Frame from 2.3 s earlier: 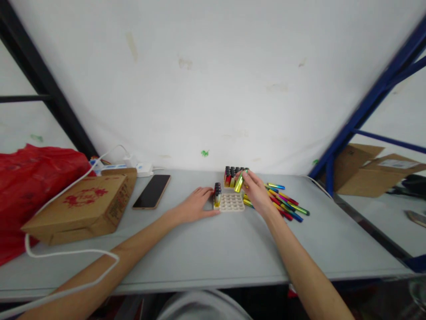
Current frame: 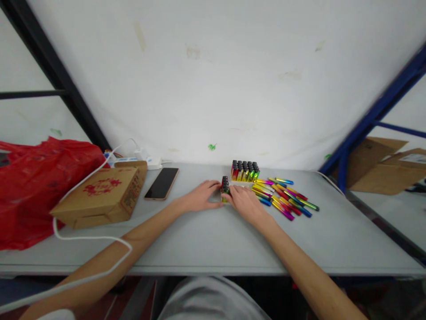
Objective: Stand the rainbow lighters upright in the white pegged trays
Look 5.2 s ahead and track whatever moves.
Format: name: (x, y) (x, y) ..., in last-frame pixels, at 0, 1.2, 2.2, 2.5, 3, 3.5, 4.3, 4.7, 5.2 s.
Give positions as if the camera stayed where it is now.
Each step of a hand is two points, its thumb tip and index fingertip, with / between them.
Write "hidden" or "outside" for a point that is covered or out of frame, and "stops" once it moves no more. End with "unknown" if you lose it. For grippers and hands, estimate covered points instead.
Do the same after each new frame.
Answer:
orange and gold lighter: hidden (273, 176) (248, 183) (247, 184) (247, 184) (246, 182) (234, 184) (231, 187) (231, 187)
right hand: (221, 196)/(228, 196) (264, 176)/(267, 176) (239, 174)/(248, 189) (239, 177)/(246, 190) (239, 179)/(247, 190) (239, 178)/(242, 186) (236, 180)/(238, 184) (229, 186)/(229, 187) (262, 183)/(259, 184)

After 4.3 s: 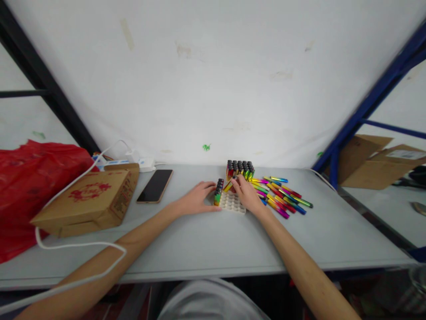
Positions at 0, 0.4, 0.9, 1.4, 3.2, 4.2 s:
green and gold lighter: hidden hidden hidden (268, 185) (248, 182) (242, 181)
right hand: (231, 180)/(233, 185) (225, 187)/(225, 188) (257, 182)/(254, 184) (262, 187)/(260, 188) (239, 175)/(244, 189) (236, 179)/(237, 186)

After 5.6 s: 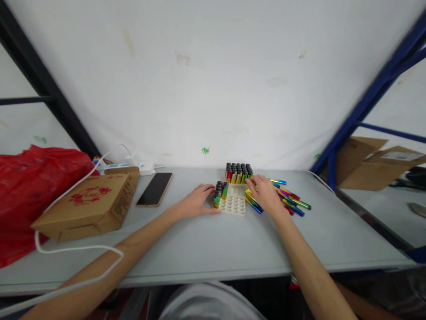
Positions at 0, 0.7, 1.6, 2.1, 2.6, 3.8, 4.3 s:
blue and gold lighter: (278, 181) (275, 181) (252, 176) (242, 182) (241, 187) (228, 194) (225, 194)
right hand: (247, 181)/(247, 187) (270, 183)/(269, 181) (248, 169)/(248, 180) (234, 177)/(240, 191) (230, 185)/(241, 196) (224, 189)/(232, 199) (220, 198)/(229, 200)

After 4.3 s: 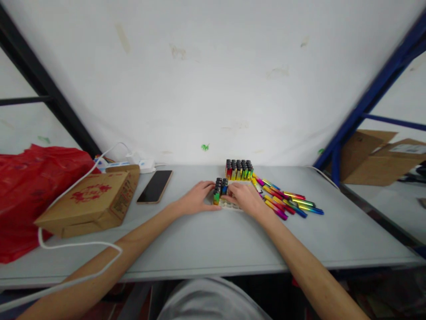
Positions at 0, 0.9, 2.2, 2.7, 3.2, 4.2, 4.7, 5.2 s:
blue and gold lighter: hidden (272, 171) hidden (243, 183) (241, 180) (226, 194) stops
right hand: (220, 194)/(229, 196) (268, 167)/(266, 172) unknown

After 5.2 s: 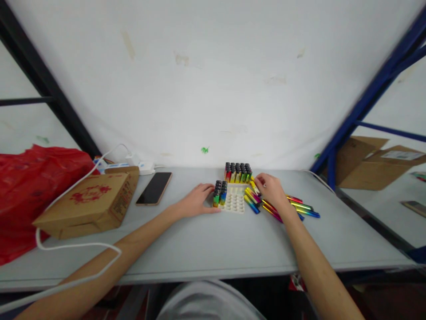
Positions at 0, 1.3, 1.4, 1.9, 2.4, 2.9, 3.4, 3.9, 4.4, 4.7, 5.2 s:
magenta and gold lighter: (258, 182) (249, 179) (248, 184) (244, 189) (241, 187) (232, 194) (223, 199) (221, 200) stops
right hand: (254, 180)/(253, 184) (242, 175)/(246, 184) (237, 178)/(246, 190) (233, 183)/(242, 195) (231, 182)/(239, 193) (229, 186)/(234, 194) (224, 196)/(231, 202) (222, 201)/(229, 204) (256, 184)/(256, 187) (272, 179)/(272, 180) (276, 193)/(277, 193)

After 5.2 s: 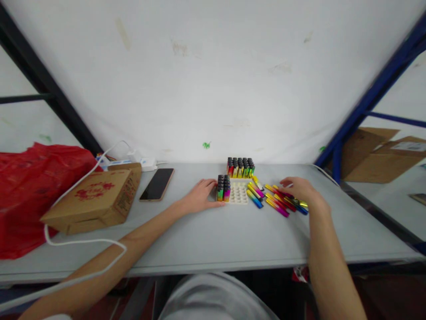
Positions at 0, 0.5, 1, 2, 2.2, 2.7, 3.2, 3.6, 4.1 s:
magenta and gold lighter: (286, 187) (279, 169) (251, 176) (247, 183) (245, 182) (236, 186) (232, 188) stops
left hand: (226, 205)/(221, 187) (226, 206)/(222, 187) (224, 206)/(222, 187) (219, 211)/(220, 188) stops
right hand: (279, 187)/(279, 186) (278, 164)/(281, 165) (245, 174)/(246, 174) (243, 168)/(244, 187) (242, 170)/(237, 178) (232, 183)/(234, 181) (231, 189)/(229, 186) (249, 181)/(248, 180) (311, 207)/(308, 202)

